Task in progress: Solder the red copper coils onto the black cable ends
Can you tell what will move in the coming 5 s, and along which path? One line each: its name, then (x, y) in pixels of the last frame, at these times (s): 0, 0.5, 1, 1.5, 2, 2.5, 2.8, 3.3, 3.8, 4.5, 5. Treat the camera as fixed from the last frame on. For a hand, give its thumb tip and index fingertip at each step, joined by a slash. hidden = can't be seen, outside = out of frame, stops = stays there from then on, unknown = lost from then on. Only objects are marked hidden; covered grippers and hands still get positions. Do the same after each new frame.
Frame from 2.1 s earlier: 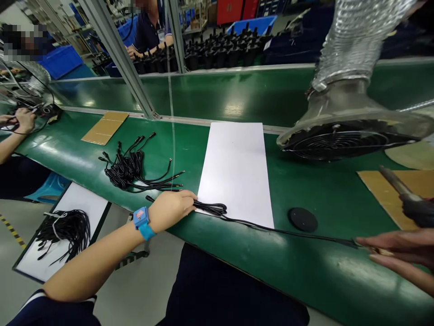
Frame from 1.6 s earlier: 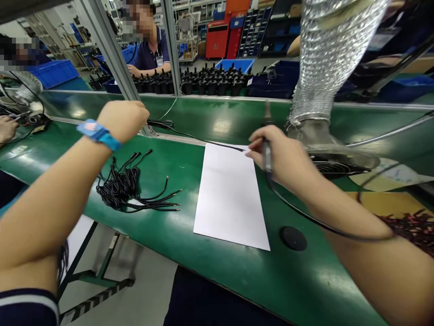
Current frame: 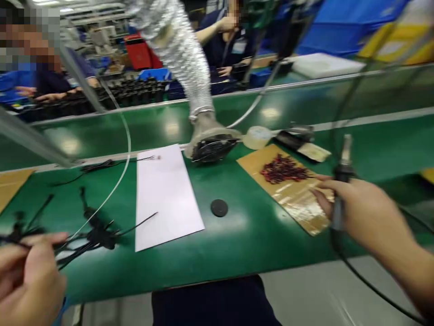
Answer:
soldering iron: (341, 195) (318, 182) (317, 177) (240, 208) (245, 206) (244, 205) (251, 207) (249, 205) (245, 206) (247, 208) (260, 201)
bundled black cable: (92, 250) (130, 234) (129, 235) (122, 236) (129, 236) (135, 233) (134, 234) (129, 238) (127, 239) (131, 238) (131, 237)
right hand: (317, 193)/(322, 192) (304, 182)/(309, 180) (305, 178)/(310, 179) (232, 206)/(233, 208) (228, 211)/(234, 207) (229, 210)/(234, 206) (230, 214)/(236, 214) (232, 212)/(238, 211) (228, 212)/(234, 208) (233, 209)/(233, 208) (248, 203)/(246, 198)

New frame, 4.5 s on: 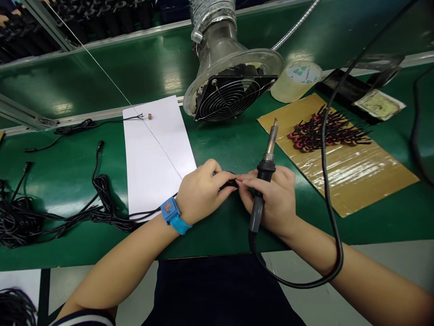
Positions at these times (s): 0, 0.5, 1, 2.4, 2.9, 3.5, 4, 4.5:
soldering iron: (262, 184) (284, 175) (285, 173) (240, 184) (269, 179) (256, 192) (256, 194) (280, 194)
bundled black cable: (112, 220) (111, 219) (112, 219) (103, 222) (103, 222) (105, 222) (106, 224) (111, 222)
left hand: (231, 185)/(232, 177) (232, 184)/(234, 179) (226, 180)/(226, 183) (205, 184)/(206, 184) (204, 187)/(207, 188) (201, 182)/(208, 176) (218, 195)/(218, 194) (231, 190)/(232, 189)
right hand: (241, 183)/(243, 184) (263, 177)/(264, 172) (262, 175)/(263, 170) (235, 184)/(223, 189) (235, 185)/(239, 181) (224, 195)/(238, 183) (224, 200)/(239, 190) (237, 193)/(265, 194)

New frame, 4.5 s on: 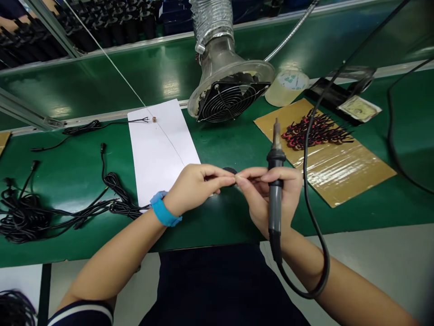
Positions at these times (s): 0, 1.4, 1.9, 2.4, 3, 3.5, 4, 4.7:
soldering iron: (276, 181) hidden (280, 210) (279, 209) (283, 209) (283, 210) (281, 208) (286, 207)
bundled black cable: (125, 210) (135, 207) stops
left hand: (234, 181)/(234, 181) (223, 170)/(223, 174) stops

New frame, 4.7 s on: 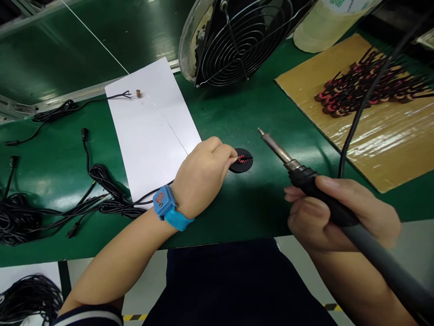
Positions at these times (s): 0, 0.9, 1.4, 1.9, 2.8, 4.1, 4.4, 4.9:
soldering iron: (332, 206) (324, 178) (291, 157) (287, 159) (289, 165) (306, 154) (283, 164) (298, 168)
bundled black cable: (120, 208) (123, 208) (128, 203) (130, 201) (125, 203) (119, 211) (119, 214) (122, 213)
left hand: (232, 157)/(233, 160) (234, 158)/(237, 161) (233, 156)/(235, 159) (231, 160)/(237, 161) (232, 158)/(235, 159) (236, 159)/(237, 166) (230, 162)/(233, 171) (230, 160)/(235, 172)
right hand: (283, 192)/(316, 176) (277, 169)/(298, 145) (258, 154)/(255, 140) (256, 156)/(252, 141) (254, 157)/(255, 143) (265, 153)/(273, 139) (249, 163)/(254, 148) (264, 167)/(272, 144)

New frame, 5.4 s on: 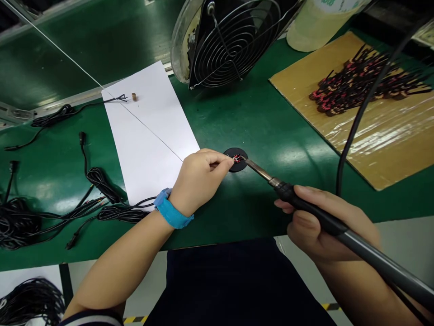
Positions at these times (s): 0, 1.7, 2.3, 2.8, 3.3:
soldering iron: (319, 215) (317, 215) (317, 210) (283, 181) (283, 177)
left hand: (230, 161)/(233, 176) (232, 161)/(234, 177) (232, 161)/(234, 176) (232, 162)/(237, 168) (234, 167)/(238, 158)
right hand: (283, 210)/(302, 189) (283, 211)/(298, 187) (276, 200)/(303, 186) (249, 170)/(251, 162) (246, 167)/(253, 157)

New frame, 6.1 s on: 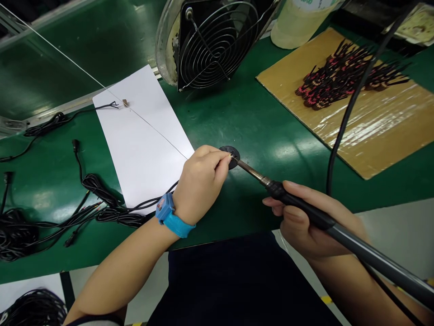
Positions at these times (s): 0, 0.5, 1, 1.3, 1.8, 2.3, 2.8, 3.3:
soldering iron: hidden hidden (321, 217) (298, 198) (254, 165) (249, 167) (298, 150) (315, 152)
bundled black cable: (119, 216) (119, 216) (119, 216) (117, 218) (108, 222) (111, 223) (99, 230) (95, 231)
red copper coil: (233, 158) (232, 157) (232, 157) (232, 158) (229, 158) (226, 158) (245, 156) (254, 156)
left hand: (227, 158)/(233, 161) (228, 159)/(234, 161) (228, 160)/(233, 162) (227, 159)/(233, 161) (221, 155)/(210, 165) (215, 161)/(208, 173) (214, 167)/(194, 187) (216, 169)/(197, 194)

